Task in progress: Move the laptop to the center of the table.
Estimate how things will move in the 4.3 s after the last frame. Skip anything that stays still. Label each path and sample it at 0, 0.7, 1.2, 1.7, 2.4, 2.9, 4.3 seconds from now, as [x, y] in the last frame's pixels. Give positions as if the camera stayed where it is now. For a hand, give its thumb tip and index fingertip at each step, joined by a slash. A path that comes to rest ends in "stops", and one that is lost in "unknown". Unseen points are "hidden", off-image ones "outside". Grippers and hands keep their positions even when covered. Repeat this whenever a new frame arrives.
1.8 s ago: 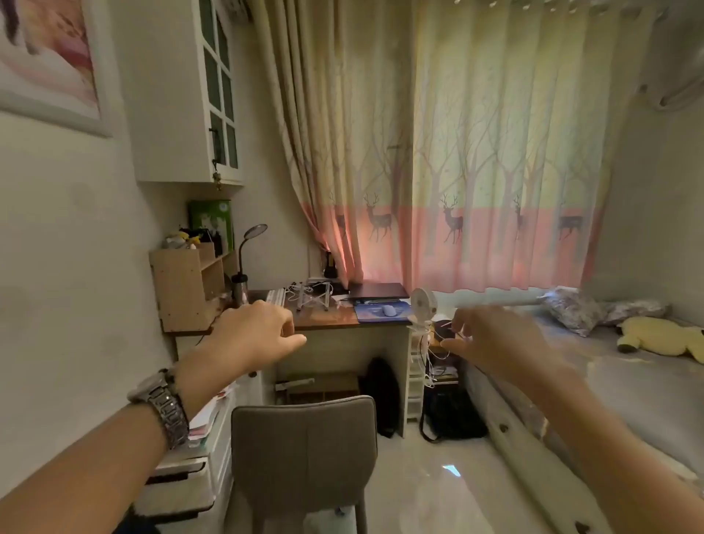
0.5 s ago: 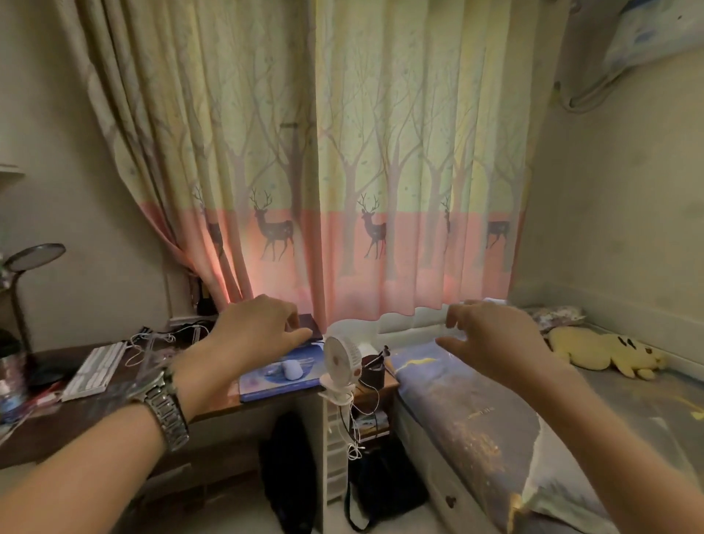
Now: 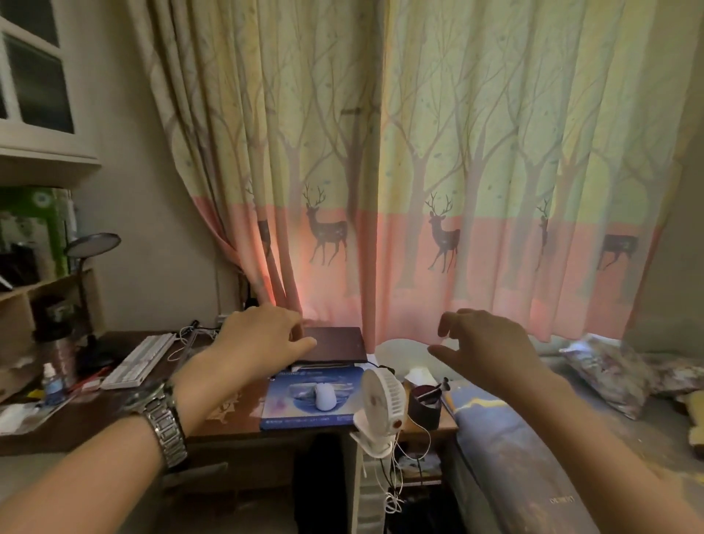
dark gray Lenovo Legion laptop: [330, 345] [330, 345] [330, 345] [330, 345] [318, 347] [321, 350] [216, 350]
left hand: [323, 335]/[303, 335] [301, 275]/[291, 278] [294, 300]/[288, 304] [292, 322]/[289, 318] [294, 345]/[284, 329] [294, 343]/[285, 325] [177, 344]/[178, 317]
right hand: [424, 337]/[432, 321] [356, 278]/[364, 270] [345, 295]/[347, 289] [338, 321]/[347, 312] [337, 339]/[352, 331] [337, 338]/[352, 328] [228, 338]/[256, 316]

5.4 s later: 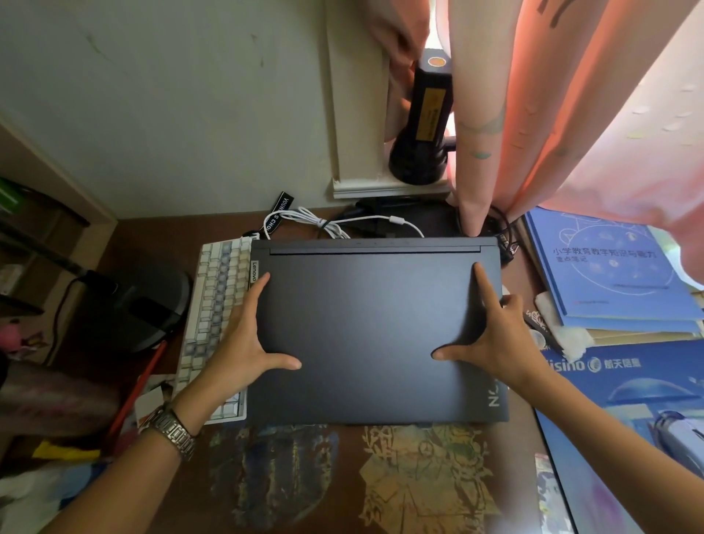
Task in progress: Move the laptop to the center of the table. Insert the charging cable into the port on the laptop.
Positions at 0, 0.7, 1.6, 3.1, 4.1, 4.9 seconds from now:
white bundled cable: [332, 224] [332, 224] [370, 220] [351, 200] [333, 218] [318, 219]
left hand: [305, 363]/[270, 271] [289, 325]/[268, 290] [382, 210]/[382, 204] [394, 208]/[394, 204] [394, 250]/[394, 230] [281, 218]/[286, 210]
right hand: [434, 357]/[479, 263] [471, 310]/[484, 273] [421, 231]/[424, 227] [393, 208]/[391, 202] [399, 227]/[397, 227] [385, 209]/[375, 194]

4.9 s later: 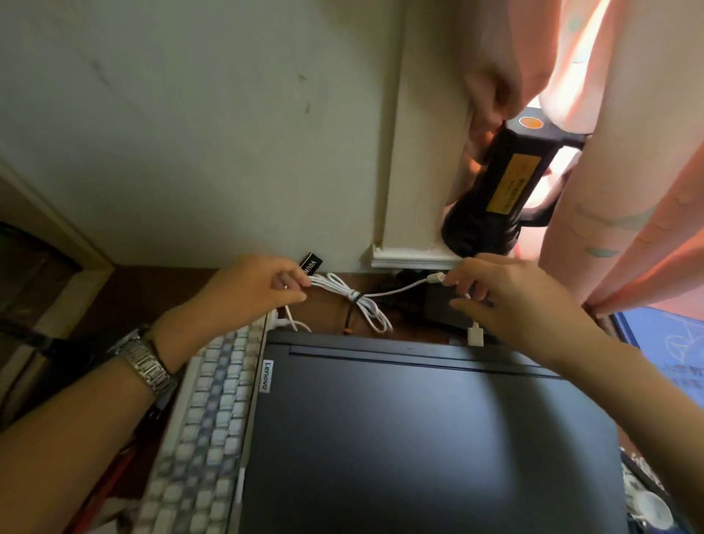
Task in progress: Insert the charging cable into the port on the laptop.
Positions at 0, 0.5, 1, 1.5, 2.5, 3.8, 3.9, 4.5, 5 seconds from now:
black cable with orange tie: [351, 312] [351, 312] [346, 312] [341, 299] [363, 259] [392, 276] [392, 275] [384, 277] [386, 279]
left hand: [308, 297]/[315, 288] [304, 330]/[312, 330] [345, 336]/[345, 330] [342, 320]/[345, 312] [362, 273]/[366, 259] [370, 377]/[382, 328] [372, 376]/[382, 329] [371, 376]/[375, 333] [372, 377]/[376, 334]
right hand: [451, 305]/[440, 283] [396, 307]/[385, 291] [394, 312]/[385, 295] [393, 313]/[385, 298] [355, 312]/[352, 296] [383, 318]/[382, 309] [382, 317]/[381, 308] [378, 321]/[373, 307] [378, 324]/[377, 316]

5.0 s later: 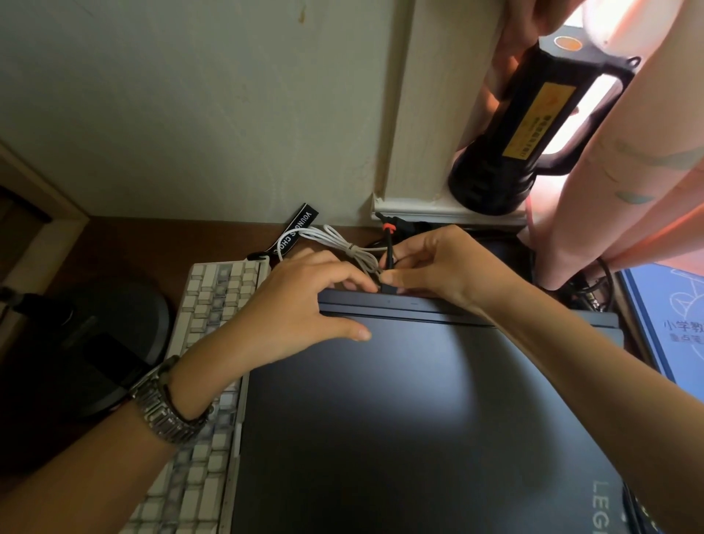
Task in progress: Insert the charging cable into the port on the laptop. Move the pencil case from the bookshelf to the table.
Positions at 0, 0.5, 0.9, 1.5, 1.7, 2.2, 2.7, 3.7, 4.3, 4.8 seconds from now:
left hand: [374, 332]/[377, 288] [347, 307]/[353, 271] [387, 88]/outside unknown
right hand: [379, 278]/[378, 270] [447, 261]/[448, 244] outside unknown

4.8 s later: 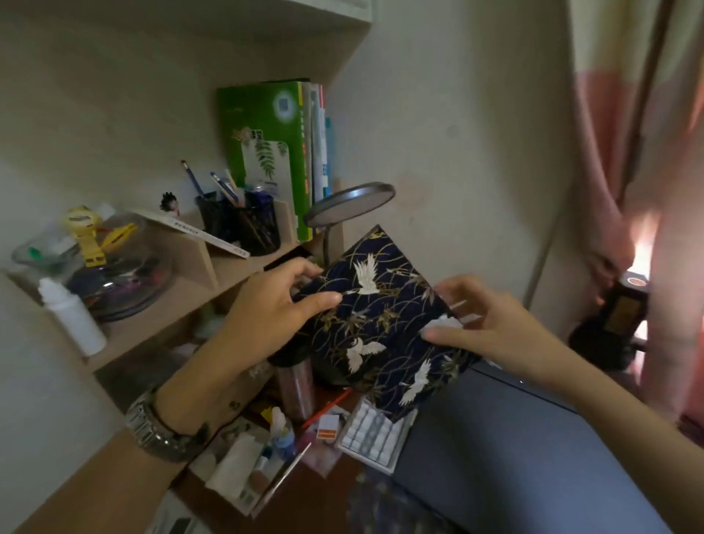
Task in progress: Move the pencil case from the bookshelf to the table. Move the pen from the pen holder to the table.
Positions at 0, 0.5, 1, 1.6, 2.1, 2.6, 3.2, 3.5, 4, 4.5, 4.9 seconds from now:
navy crane-patterned pencil case: [385, 322] [510, 492] outside outside stops
red pen: hidden hidden hidden hidden hidden hidden hidden [236, 200] [236, 200] [239, 203] [222, 165]
black pen: hidden hidden hidden hidden hidden hidden hidden hidden [252, 212] [252, 208] [236, 165]
left hand: [340, 291]/[330, 274] [451, 448]/[448, 408] outside/[422, 533] outside outside [372, 309]/[365, 283] [207, 207]/[206, 192] [203, 196]/[200, 184] [240, 196]/[239, 181] [237, 190]/[240, 192] [224, 139]/[222, 141]
right hand: [422, 337]/[426, 300] [557, 493]/[575, 466] outside outside outside [546, 299]/[538, 250] [274, 181]/[264, 152] [239, 202]/[244, 180] [249, 201]/[253, 194] [253, 193]/[256, 193] [236, 140]/[242, 140]

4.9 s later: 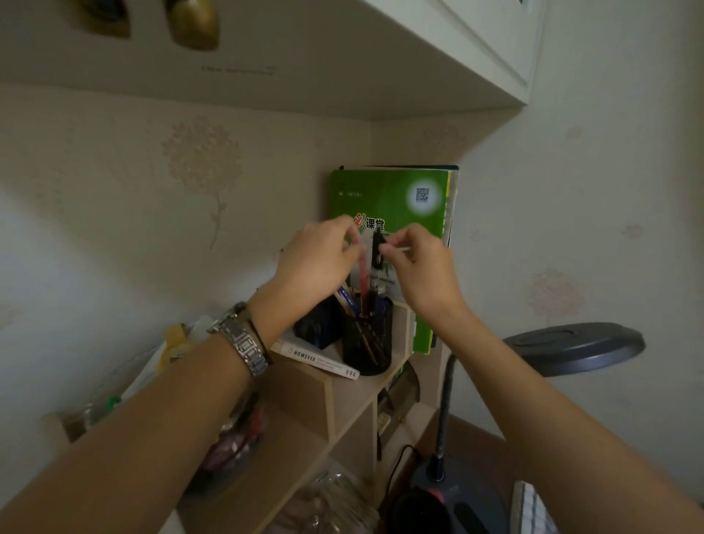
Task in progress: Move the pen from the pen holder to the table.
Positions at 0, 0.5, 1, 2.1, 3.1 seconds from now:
red pen: [364, 277] [443, 299] [602, 495] hidden hidden
black pen: [378, 275] [457, 308] [627, 523] hidden hidden
left hand: [368, 242]/[363, 244] [438, 231]/[437, 231] [587, 389]/[572, 382] outside outside
right hand: [381, 243]/[384, 241] [453, 249]/[452, 250] [574, 460]/[595, 423] unknown

